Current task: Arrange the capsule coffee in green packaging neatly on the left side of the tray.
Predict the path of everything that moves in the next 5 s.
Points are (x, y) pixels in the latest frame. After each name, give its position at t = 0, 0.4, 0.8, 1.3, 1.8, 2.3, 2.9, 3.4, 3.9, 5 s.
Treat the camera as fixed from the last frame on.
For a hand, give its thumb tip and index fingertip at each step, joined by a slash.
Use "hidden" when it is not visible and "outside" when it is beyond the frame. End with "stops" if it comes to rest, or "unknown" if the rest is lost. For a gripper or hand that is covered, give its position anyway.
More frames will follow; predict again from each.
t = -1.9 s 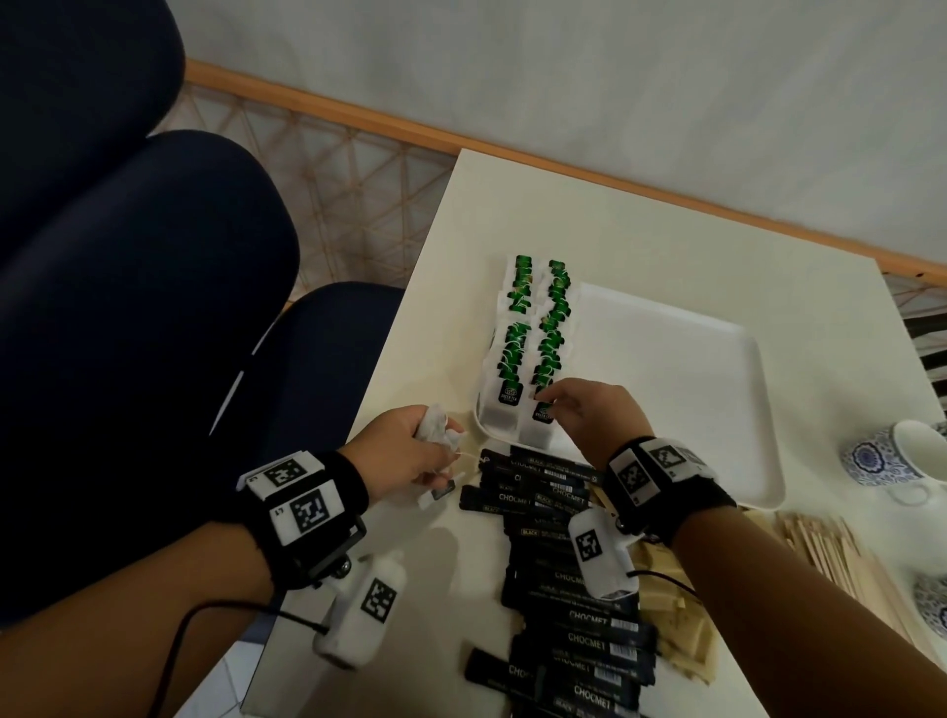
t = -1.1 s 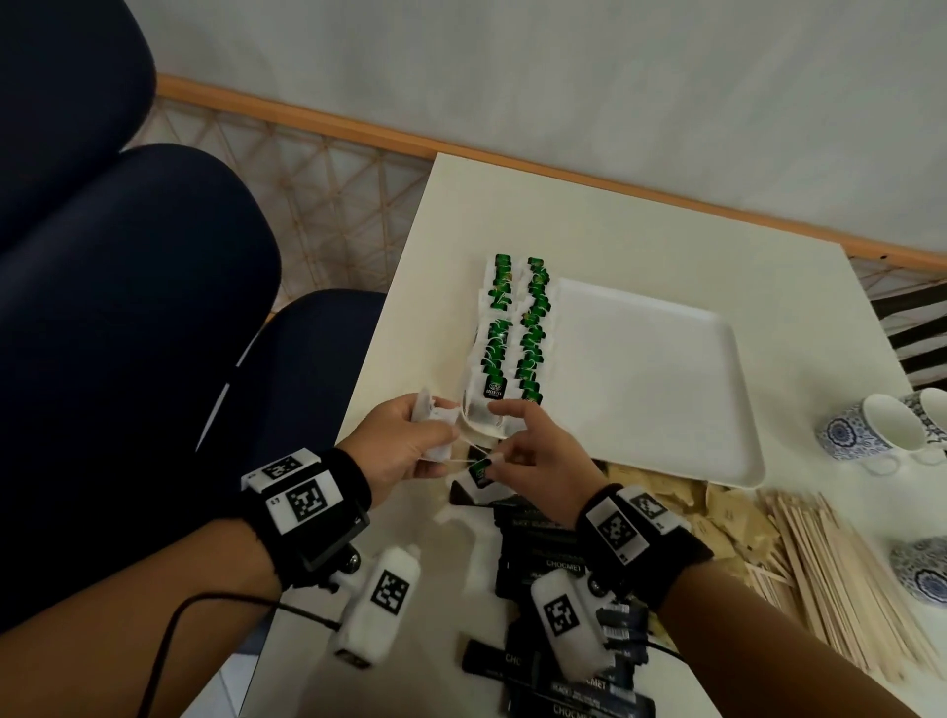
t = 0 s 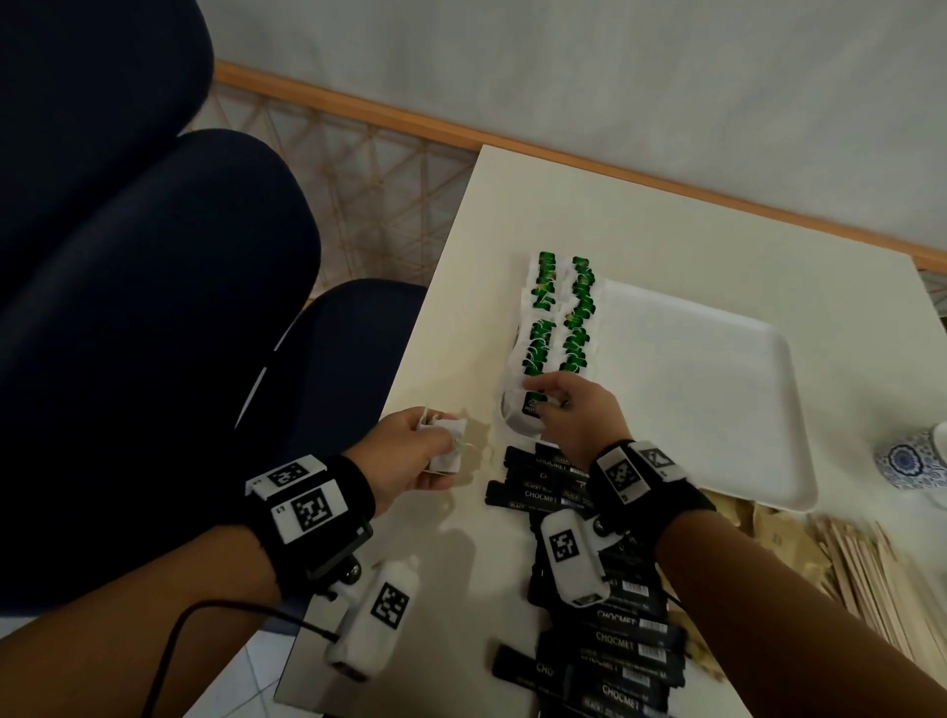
white packet with green label: (445, 441) (455, 444) (462, 451) (462, 453) (493, 446) (569, 412) (571, 424) (569, 420) hidden (569, 409)
white packet with green label: hidden hidden hidden hidden hidden (474, 456) (490, 450) (491, 443) (524, 440) (524, 404)
left hand: (454, 437)/(460, 426) (462, 438)/(466, 428) (464, 446)/(474, 436) (466, 450)/(476, 439) (487, 427)/(510, 438) (497, 428)/(511, 437) (495, 435)/(493, 442) (485, 436)/(498, 431) (513, 432)/(537, 421) (540, 420)/(536, 402)
right hand: (548, 399)/(524, 378) (562, 402)/(545, 392) (516, 444)/(510, 421) (509, 447)/(507, 416) (522, 454)/(495, 419) (596, 414)/(581, 419) (595, 415)/(585, 423) (591, 405)/(583, 413) (529, 436)/(515, 418) (555, 422)/(569, 422)

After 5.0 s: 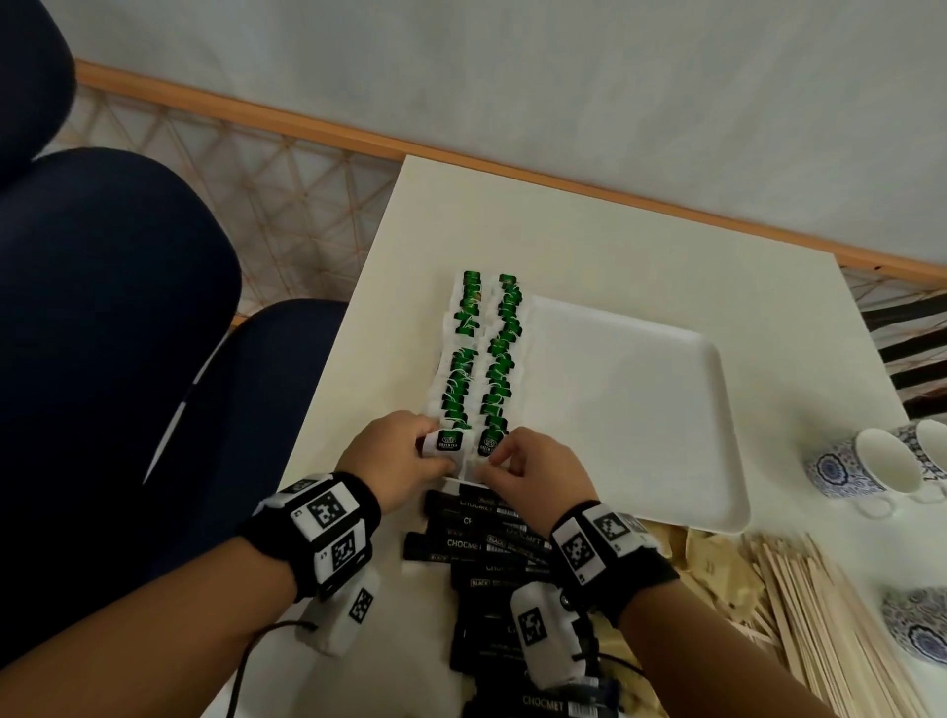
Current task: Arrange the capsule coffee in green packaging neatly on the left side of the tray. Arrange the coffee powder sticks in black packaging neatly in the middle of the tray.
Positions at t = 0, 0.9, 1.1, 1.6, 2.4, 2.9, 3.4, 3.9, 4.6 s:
bunch of black coffee sticks: (496, 622) (496, 622) (496, 622) (496, 622) (496, 622) (496, 622) outside outside (517, 655)
pile of black coffee sticks: (476, 530) (476, 530) (476, 530) (476, 530) (476, 530) (476, 530) (476, 530) (484, 503) (484, 488)
left hand: (460, 461)/(457, 440) (470, 459)/(426, 422) (467, 447)/(418, 386) (449, 440)/(415, 364) (460, 327)/(453, 291) (400, 380)/(412, 341) (514, 668)/(509, 500) outside/(534, 566) (482, 670)/(470, 495)
right hand: (477, 462)/(493, 460) (479, 466)/(510, 449) (483, 464)/(529, 405) (530, 444)/(528, 389) (523, 328)/(544, 296) (528, 472)/(525, 423) outside/(528, 573) outside/(520, 615) (492, 696)/(491, 523)

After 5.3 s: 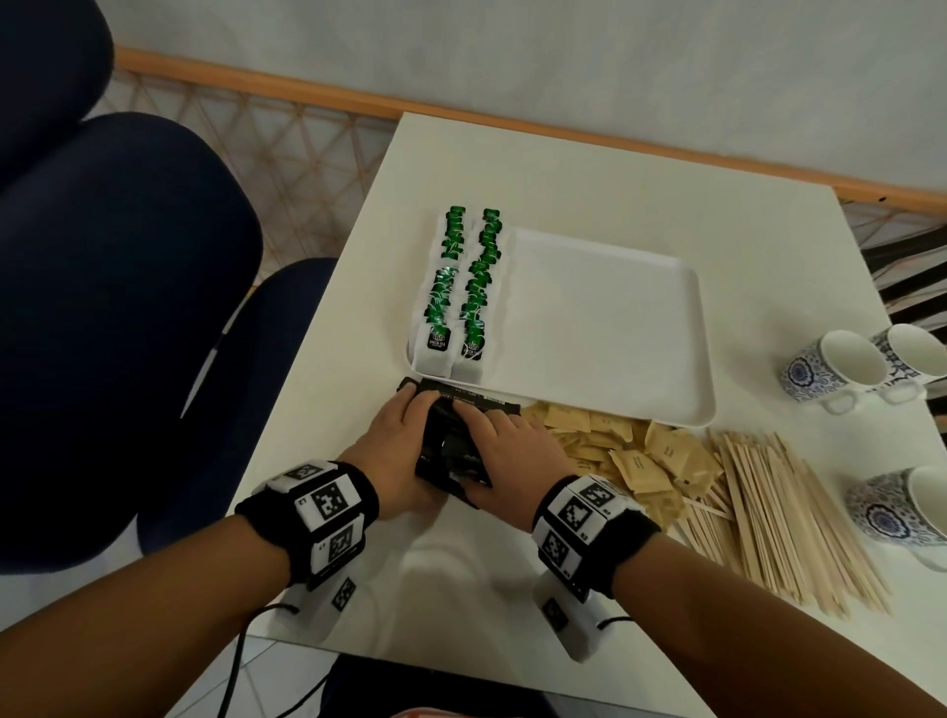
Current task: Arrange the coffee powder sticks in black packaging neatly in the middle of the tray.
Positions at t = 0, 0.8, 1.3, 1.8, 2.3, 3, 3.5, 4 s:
bunch of black coffee sticks: (448, 444) (509, 346) (526, 323) (492, 342) (458, 311) (458, 297) (439, 298) (445, 279)
pile of black coffee sticks: (459, 400) (481, 469) stops
black coffee stick: hidden hidden (546, 305) (532, 337) (560, 316) (543, 341) (528, 336) (553, 264)
left hand: (454, 488)/(438, 386) (527, 437)/(490, 327) (558, 390)/(568, 367) (535, 415)/(531, 393) (504, 347)/(500, 348) (506, 331)/(502, 327) (486, 323)/(483, 316) (473, 288)/(478, 286)
right hand: (453, 474)/(454, 396) (492, 358)/(492, 330) (513, 340)/(505, 335) (541, 333)/(547, 336) (544, 307)/(528, 283) (556, 345)/(544, 337) (565, 340)/(556, 336) (590, 257)/(576, 256)

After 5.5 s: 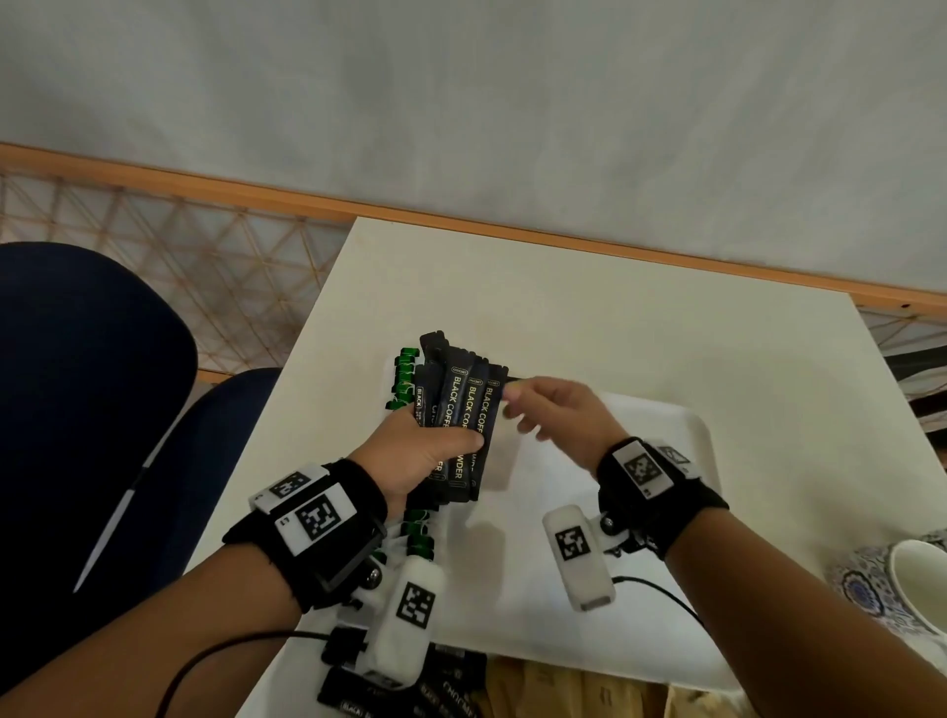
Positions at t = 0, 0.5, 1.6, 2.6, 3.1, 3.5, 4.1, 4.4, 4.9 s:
bunch of black coffee sticks: (451, 415) (423, 406) (417, 402) (441, 406) (408, 382) (409, 384) (429, 400) (435, 405) (446, 411)
black coffee stick: (487, 417) (513, 406) (509, 399) (507, 405) stops
black coffee stick: hidden hidden hidden (491, 429) (500, 451) (500, 446) (512, 413) stops
black coffee stick: hidden hidden hidden hidden hidden hidden (458, 387) (464, 393) (495, 413)
left hand: (482, 440)/(487, 418) (465, 429)/(457, 420) (449, 418)/(451, 414) (483, 437)/(483, 415) (456, 412)/(449, 408) (455, 416)/(446, 406) (465, 432)/(459, 424) (465, 435)/(464, 427) (475, 451)/(476, 442)
right hand: (497, 388)/(497, 400) (533, 413)/(511, 398) (547, 396)/(539, 392) (500, 402)/(500, 408) (506, 443)/(495, 434) (525, 446)/(515, 446) (545, 407)/(535, 403) (535, 404)/(529, 398) (517, 383)/(509, 371)

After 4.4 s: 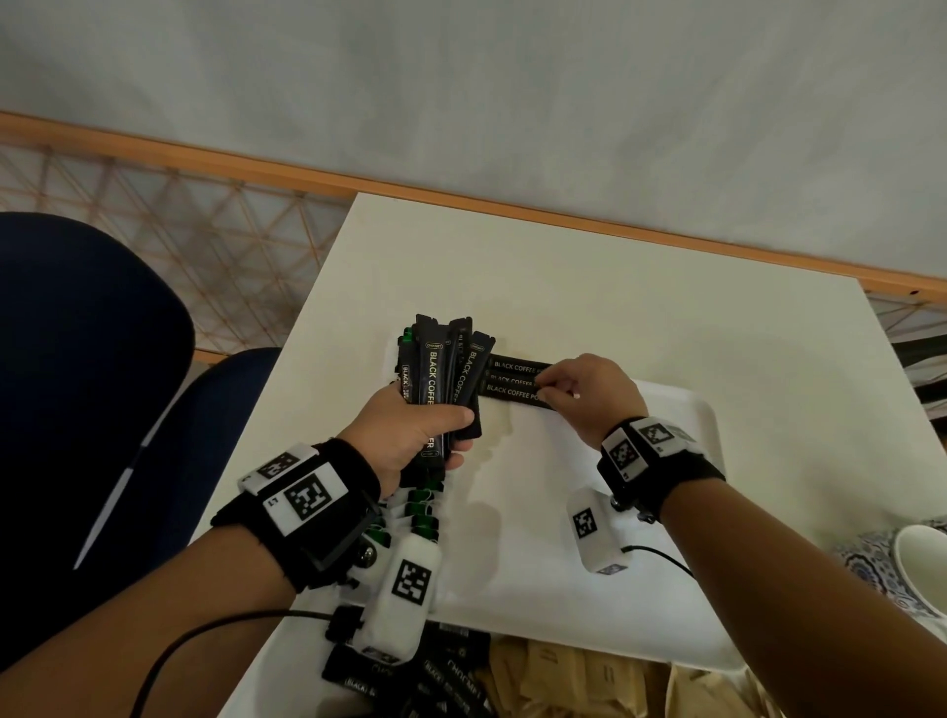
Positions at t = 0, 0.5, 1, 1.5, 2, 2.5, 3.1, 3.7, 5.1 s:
bunch of black coffee sticks: (441, 385) (452, 391) (454, 395) (436, 380) (397, 377) (403, 378) (423, 377) (434, 397) (430, 389)
black coffee stick: (472, 373) (508, 398) (518, 410) (546, 396) (510, 412) (512, 423) stops
black coffee stick: hidden hidden hidden (473, 373) (460, 375) (482, 400) (511, 424) (517, 413) (516, 425)
left hand: (472, 416)/(470, 408) (481, 432)/(483, 423) (488, 435)/(490, 422) (476, 417)/(473, 408) (443, 400)/(437, 378) (450, 404)/(439, 389) (470, 412)/(459, 394) (481, 426)/(474, 410) (465, 418)/(469, 408)
right hand: (541, 386)/(535, 380) (525, 364)/(517, 351) (510, 402)/(520, 386) (560, 390)/(542, 376) (531, 402)/(518, 396) (550, 362)/(536, 356) (533, 418)/(536, 394) (517, 396)/(510, 387) (535, 433)/(531, 418)

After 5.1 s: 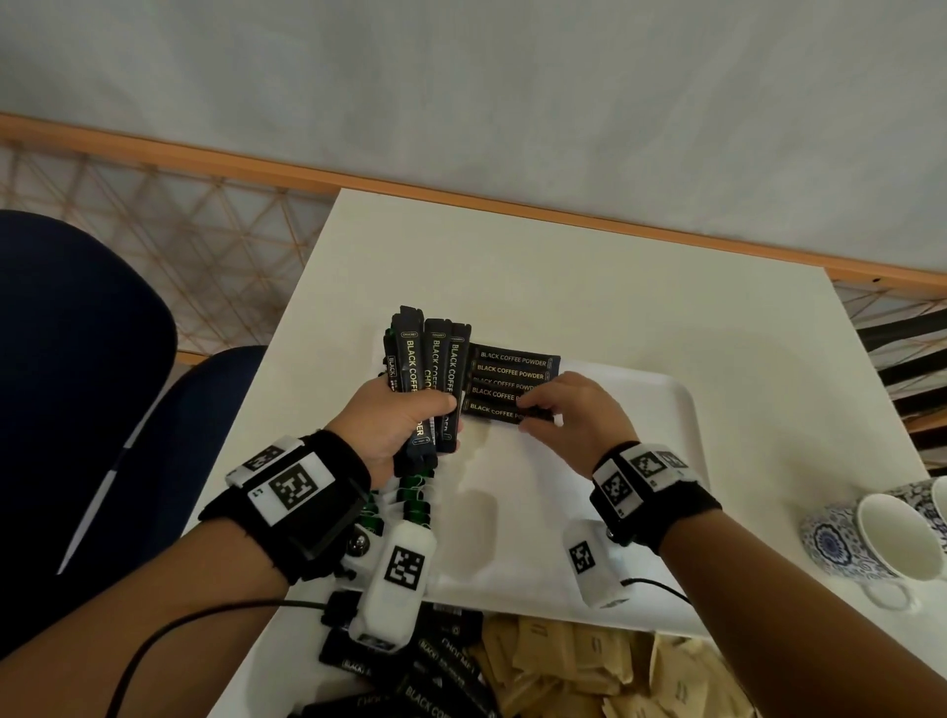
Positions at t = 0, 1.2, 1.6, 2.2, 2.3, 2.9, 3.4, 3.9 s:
bunch of black coffee sticks: (419, 378) (402, 383) (421, 390) (409, 391) (407, 392) (417, 394) (432, 407) (422, 399)
black coffee stick: (453, 382) (495, 421) stops
black coffee stick: (436, 370) (440, 393) (476, 395) (502, 447) (497, 445) stops
black coffee stick: hidden hidden hidden (424, 396) (424, 397) (453, 397) (523, 407) (498, 462)
left hand: (454, 405)/(457, 395) (439, 396)/(445, 383) (468, 410)/(472, 396) (434, 383)/(446, 384) (429, 387)/(446, 382) (456, 403)/(459, 386) (468, 394)/(469, 404) (441, 400)/(452, 399)
right hand: (522, 419)/(518, 405) (506, 410)/(502, 407) (478, 391)/(472, 390) (524, 443)/(510, 435) (516, 440)/(504, 431) (505, 410)/(501, 405) (520, 402)/(512, 395) (514, 455)/(503, 448)

